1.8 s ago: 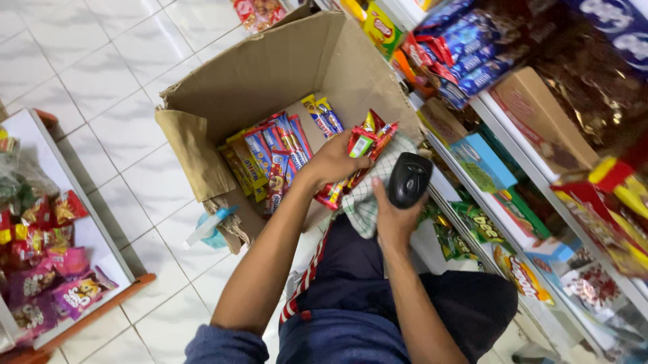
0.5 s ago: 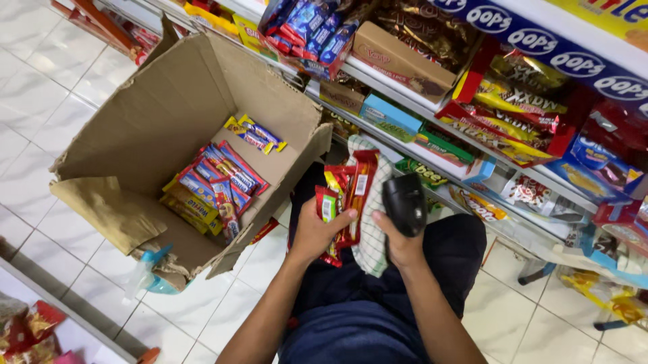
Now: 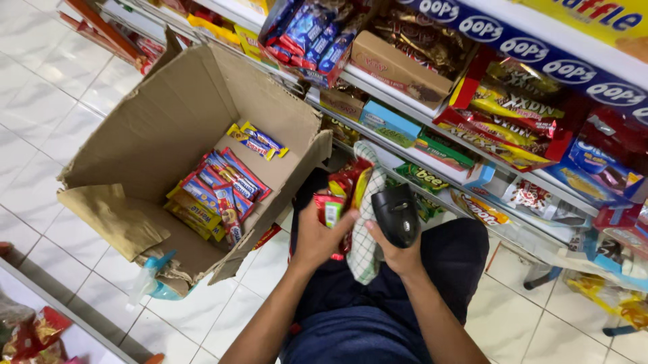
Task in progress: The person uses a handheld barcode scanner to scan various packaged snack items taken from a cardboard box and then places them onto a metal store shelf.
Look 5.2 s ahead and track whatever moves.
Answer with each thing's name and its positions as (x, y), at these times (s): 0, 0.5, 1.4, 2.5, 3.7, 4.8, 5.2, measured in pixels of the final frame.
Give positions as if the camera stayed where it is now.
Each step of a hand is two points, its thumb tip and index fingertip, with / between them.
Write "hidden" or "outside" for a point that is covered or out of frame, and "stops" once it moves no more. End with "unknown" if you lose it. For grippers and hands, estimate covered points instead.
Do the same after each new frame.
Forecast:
black handheld barcode scanner: (396, 214) (387, 209) (407, 202) (391, 215) (392, 215) (357, 224) (391, 139)
white and green checkered cloth: (367, 233) (366, 244) (372, 210) (372, 242) (372, 246) (361, 256) (343, 165)
red and yellow Maxx snack bar: (351, 187) (346, 198) (345, 209) (353, 203) (359, 198) (329, 216) (318, 223)
red and yellow Maxx snack bar: (339, 189) (327, 183) (328, 186) hidden hidden hidden hidden
small red Beng-Beng snack bar: (331, 219) (326, 219) (322, 222) (342, 223) (349, 231) (325, 246) (302, 259)
left hand: (356, 213)/(344, 196) (348, 206)/(341, 196) (337, 204)/(338, 198) (360, 213)/(358, 197) (346, 196)/(360, 190) (333, 210)/(340, 194) (318, 234)/(322, 218)
right hand: (369, 227)/(379, 211) (364, 222)/(374, 207) (378, 213)/(389, 202) (375, 231)/(387, 202) (374, 232)/(384, 208) (358, 246)/(359, 204) (363, 165)/(381, 126)

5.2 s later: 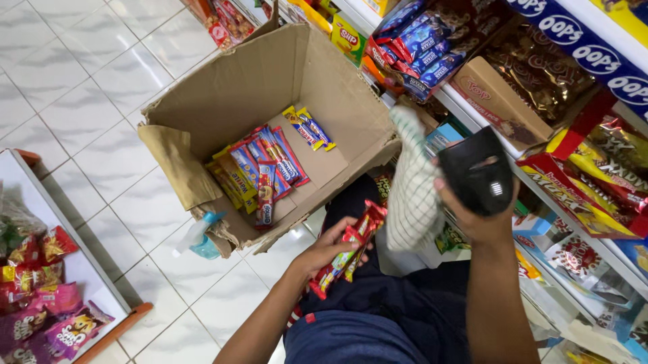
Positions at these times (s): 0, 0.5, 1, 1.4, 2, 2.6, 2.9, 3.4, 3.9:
black handheld barcode scanner: (477, 172) (414, 159) (447, 239) (461, 253) (474, 251) (478, 240) (465, 244) (490, 237) (440, 251)
white and green checkered cloth: (412, 184) (363, 176) (372, 185) stops
red and yellow Maxx snack bar: (360, 233) (375, 259) (395, 208) (427, 225) (436, 238) (422, 237) (408, 212) (407, 212) (402, 207)
red and yellow Maxx snack bar: hidden hidden (405, 236) (431, 253) (425, 214) (437, 227) (425, 207) (405, 221) (399, 204)
small red Beng-Beng snack bar: (336, 265) (338, 281) (382, 258) (404, 272) (404, 276) (402, 267) (403, 252) (399, 248) (398, 244)
left hand: (360, 244)/(364, 229) (357, 274)/(377, 257) (391, 224)/(396, 207) (425, 249)/(424, 224) (426, 251)/(430, 227) (425, 242)/(427, 231) (411, 217)/(410, 208) (406, 214)/(408, 214) (402, 212)/(402, 209)
right hand: (439, 190)/(469, 157) (393, 171)/(405, 158) (419, 242)/(431, 226) (433, 255)/(447, 243) (441, 254)/(459, 238) (448, 247)/(455, 237) (434, 255)/(447, 244) (462, 240)/(478, 236) (419, 259)/(432, 245)

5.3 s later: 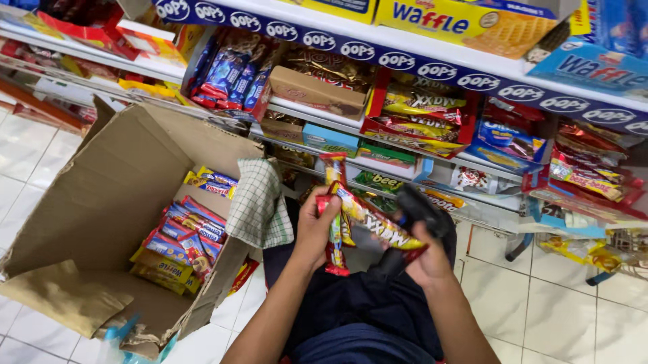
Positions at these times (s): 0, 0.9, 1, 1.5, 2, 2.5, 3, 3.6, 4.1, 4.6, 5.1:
black handheld barcode scanner: (420, 215) (481, 220) (500, 218) (528, 203) (509, 166) (477, 145) (468, 144) (481, 201) (435, 214) (385, 218) (395, 231)
red and yellow Maxx snack bar: (375, 221) (437, 201) (458, 195) (476, 184) (439, 153) (431, 125) stops
red and yellow Maxx snack bar: (338, 192) (396, 167) (408, 169) (435, 157) (419, 198) (417, 200) (419, 200) (434, 172) (356, 172) (338, 179) (346, 204)
small red Beng-Beng snack bar: (333, 237) (375, 205) (387, 192) hidden hidden hidden hidden (409, 177) (359, 220) (347, 232) (319, 236)
red Maxx display box: (420, 114) (420, 114) (420, 114) (425, 125) (419, 153) (414, 157) (411, 156) (422, 140) (426, 124) stops
left hand: (337, 200)/(339, 196) (399, 197)/(373, 154) (410, 200)/(400, 153) (423, 184)/(420, 146) (409, 219)/(405, 181) (407, 221)/(403, 185) (411, 220)/(404, 183) (429, 182)/(411, 146) (339, 168)/(358, 159) (353, 196)/(345, 170) (341, 214)/(342, 189)
right hand: (420, 223)/(393, 214) (441, 236)/(470, 197) (461, 231)/(489, 198) (495, 217)/(512, 184) (527, 160)/(496, 151) (455, 160)/(475, 142) (460, 157)/(483, 131) (444, 195)/(471, 187) (402, 217)/(413, 208) (358, 231)/(365, 214) (391, 251)/(391, 217)

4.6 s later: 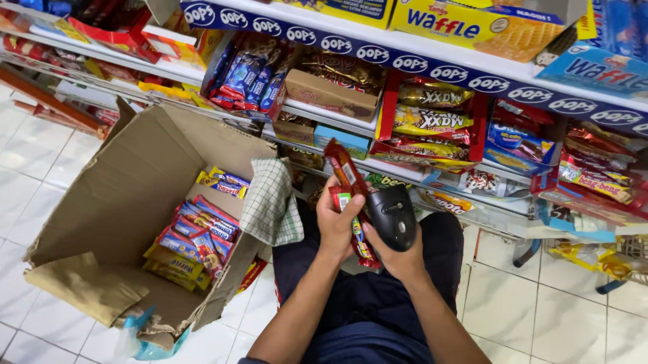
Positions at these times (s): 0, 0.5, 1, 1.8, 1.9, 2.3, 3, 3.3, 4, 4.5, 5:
black handheld barcode scanner: (393, 216) (402, 229) (409, 221) (488, 223) (503, 225) (549, 193) (469, 169) (460, 176) (427, 187) (416, 209) (431, 206)
red and yellow Maxx snack bar: (347, 177) (355, 201) (359, 201) (421, 203) (432, 195) (466, 165) (424, 154) (446, 121) stops
small red Beng-Beng snack bar: (354, 229) (328, 232) (338, 231) (382, 214) (388, 211) hidden hidden hidden (360, 195) (367, 191) (367, 185)
red Maxx display box: (430, 123) (430, 123) (430, 123) (430, 123) (430, 123) (436, 129) (436, 132) (438, 132) (446, 120) stops
left hand: (362, 193)/(354, 168) (350, 211)/(351, 187) (355, 209)/(351, 185) (404, 188)/(383, 156) (414, 182)/(390, 156) (418, 177)/(419, 161) (413, 173)/(417, 165) (413, 170)/(420, 161) (367, 170)/(360, 153) (349, 161)/(355, 145) (335, 173)/(352, 163)
right hand: (365, 228)/(373, 211) (397, 248)/(398, 215) (390, 242)/(404, 204) (478, 236)/(460, 215) (466, 239)/(472, 208) (503, 190)/(525, 177) (455, 181)/(487, 161) (453, 190)/(477, 162) (401, 196)/(422, 174) (393, 226)/(404, 203) (405, 217)/(423, 206)

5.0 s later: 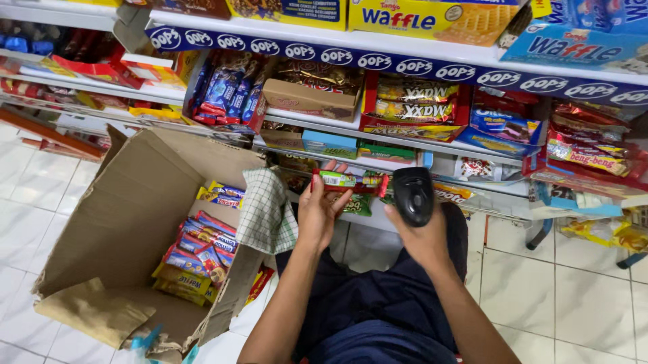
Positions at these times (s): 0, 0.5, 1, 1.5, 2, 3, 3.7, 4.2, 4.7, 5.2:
black handheld barcode scanner: (413, 195) (365, 217) (429, 194) (435, 210) (503, 217) outside outside (613, 208) (410, 212) (223, 207)
small red Beng-Beng snack bar: (349, 183) (351, 180) (396, 205) (404, 233) (432, 188) (544, 193) (591, 167) (585, 159) hidden hidden
left hand: (315, 175)/(333, 163) (320, 184)/(338, 164) (402, 255)/(416, 240) (399, 204)/(401, 190) (395, 171)/(392, 170) (500, 194)/(503, 182) (552, 196)/(579, 173) (538, 203)/(549, 193) (332, 212)/(330, 207) (257, 247)/(257, 234)
right hand: (389, 210)/(406, 196) (348, 237)/(348, 230) (413, 207)/(413, 191) (409, 234)/(425, 201) (475, 233)/(473, 208) (593, 218)/(623, 219) (619, 205)/outside (582, 199)/(621, 200) (384, 217)/(388, 205) (232, 211)/(215, 192)

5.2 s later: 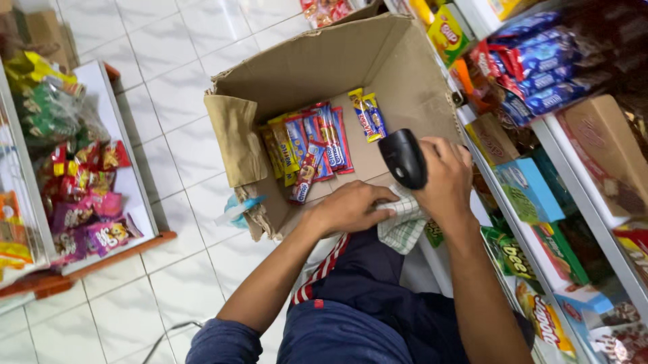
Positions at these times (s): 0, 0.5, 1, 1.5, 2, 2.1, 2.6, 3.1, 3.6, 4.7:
black handheld barcode scanner: (403, 159) (383, 160) (365, 157) (362, 148) (362, 148) (361, 147) (363, 142) (400, 82) (435, 134) (473, 203)
blue and red Tango Emoji wafer packs: (309, 152) (309, 152) (309, 152) (311, 114) (327, 116) (331, 120) (334, 117) (345, 87) (354, 134) (389, 188)
left hand: (388, 214)/(393, 202) (347, 106)/(344, 103) (312, 156)/(297, 145) (319, 138)/(298, 128) (336, 138)/(319, 131) (342, 140)/(321, 133) (349, 137)/(342, 133) (365, 93)/(369, 96) (380, 122)/(383, 112) (390, 178)/(399, 160)
right hand: (404, 169)/(415, 143) (398, 172)/(390, 154) (382, 162)/(376, 154) (375, 162)/(370, 150) (379, 155)/(369, 149) (380, 152)/(367, 147) (380, 147)/(370, 143) (379, 96)/(394, 91) (400, 151)/(417, 130) (433, 206)/(456, 188)

